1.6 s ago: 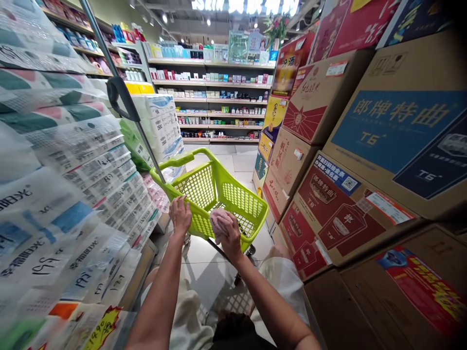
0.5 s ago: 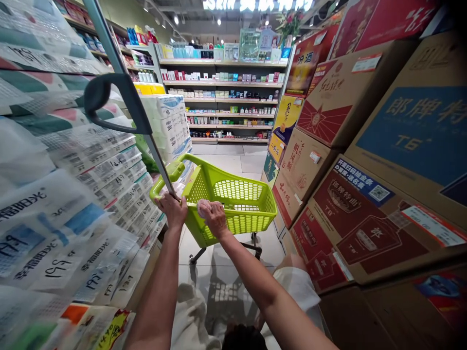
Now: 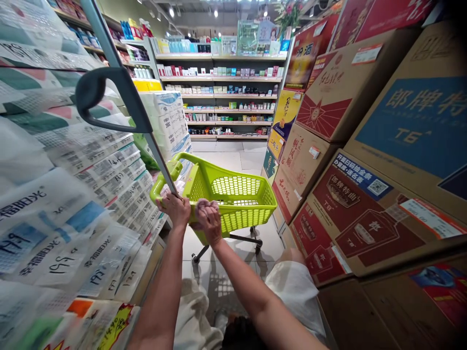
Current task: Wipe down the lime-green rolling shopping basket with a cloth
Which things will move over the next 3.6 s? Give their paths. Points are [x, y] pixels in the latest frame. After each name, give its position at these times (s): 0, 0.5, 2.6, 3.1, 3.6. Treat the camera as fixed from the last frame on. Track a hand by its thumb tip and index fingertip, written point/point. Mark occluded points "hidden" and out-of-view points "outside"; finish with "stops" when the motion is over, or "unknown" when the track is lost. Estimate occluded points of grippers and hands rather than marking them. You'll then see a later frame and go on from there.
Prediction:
lime-green rolling shopping basket: [217, 199] [216, 200] [225, 197] stops
pink cloth: [205, 209] hidden [260, 212] [261, 207] [263, 200]
left hand: [184, 199]/[174, 193] [186, 199]/[177, 194] [204, 204]/[197, 202] [214, 207]/[208, 206] [217, 208]/[210, 205]

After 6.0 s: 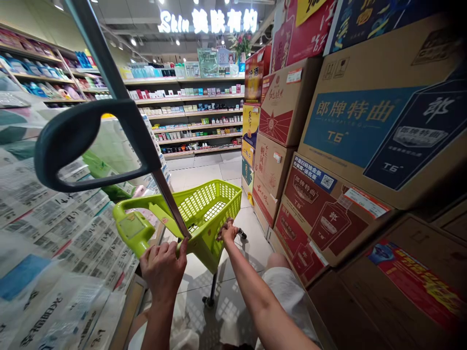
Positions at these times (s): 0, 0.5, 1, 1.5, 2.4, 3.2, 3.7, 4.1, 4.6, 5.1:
lime-green rolling shopping basket: [193, 219] [189, 219] [187, 222] [189, 223] [185, 225] [188, 225] [185, 228] [184, 227] [185, 224] [188, 227]
pink cloth: hidden [218, 211] [208, 243] [212, 261] [183, 233] [203, 227] [187, 249] [208, 239] [194, 242] [219, 228]
left hand: [185, 242]/[177, 252] [183, 243]/[177, 251] [178, 245]/[178, 250] [179, 244]/[181, 247] [155, 248]/[164, 238] [157, 255]/[161, 240] [162, 253]/[161, 237] [160, 267]/[165, 238] [149, 273]/[145, 242] [174, 263]/[176, 232]

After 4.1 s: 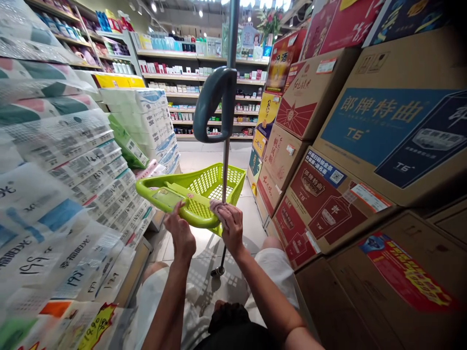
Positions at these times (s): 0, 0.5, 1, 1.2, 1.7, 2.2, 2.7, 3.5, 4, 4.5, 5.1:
lime-green rolling shopping basket: [200, 194] [200, 193] [203, 196] [206, 192] [215, 189] [216, 192] [218, 192] [215, 192] [210, 192] [207, 193] [204, 194]
pink cloth: [219, 208] [206, 209] [230, 201] [224, 206] [229, 188] [230, 188] [263, 187] [241, 201] [231, 197] [223, 200] [242, 190]
left hand: [180, 221]/[182, 201] [169, 225]/[165, 202] [191, 221]/[191, 199] [177, 204]/[183, 193] [188, 201]/[198, 197] [190, 207]/[203, 203] [198, 210]/[211, 208] [198, 212]/[199, 199] [202, 212]/[200, 198] unknown
right hand: [224, 224]/[212, 215] [200, 223]/[190, 213] [227, 216]/[221, 204] [221, 221]/[217, 207] [225, 194]/[224, 187] [226, 192]/[224, 185] [258, 190]/[262, 182] [235, 210]/[236, 197] [229, 198]/[224, 196] [223, 208]/[217, 199] [241, 200]/[240, 190]

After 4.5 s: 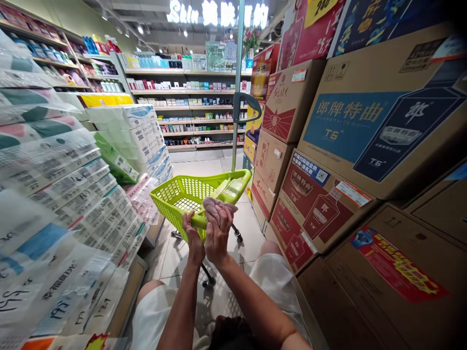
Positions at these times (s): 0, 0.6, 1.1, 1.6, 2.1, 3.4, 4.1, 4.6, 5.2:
lime-green rolling shopping basket: [199, 202] [195, 203] [195, 206] [193, 208] [191, 212] [190, 216] [192, 215] stops
pink cloth: [215, 207] [233, 195] [234, 191] [241, 192] [244, 195] [238, 201] [243, 213] [220, 216] [217, 214]
right hand: [215, 216]/[209, 207] [233, 206]/[232, 195] [236, 201]/[229, 195] [245, 202]/[237, 200] [247, 204]/[238, 201] [233, 214]/[232, 202] [239, 221]/[246, 211] [220, 216]/[212, 210] [212, 223]/[203, 219]

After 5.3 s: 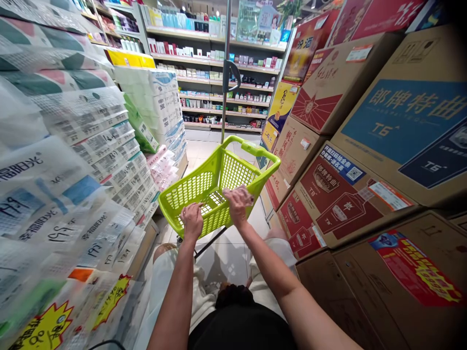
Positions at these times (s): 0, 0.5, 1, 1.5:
pink cloth: [236, 194] [225, 198] [205, 209] [200, 215]
left hand: [200, 209]/[205, 206] [185, 212]/[191, 208] [169, 216]/[175, 212] [173, 214]/[180, 210]
right hand: [230, 200]/[223, 195] [219, 205]/[210, 200] [197, 220]/[188, 215] [204, 220]/[195, 215]

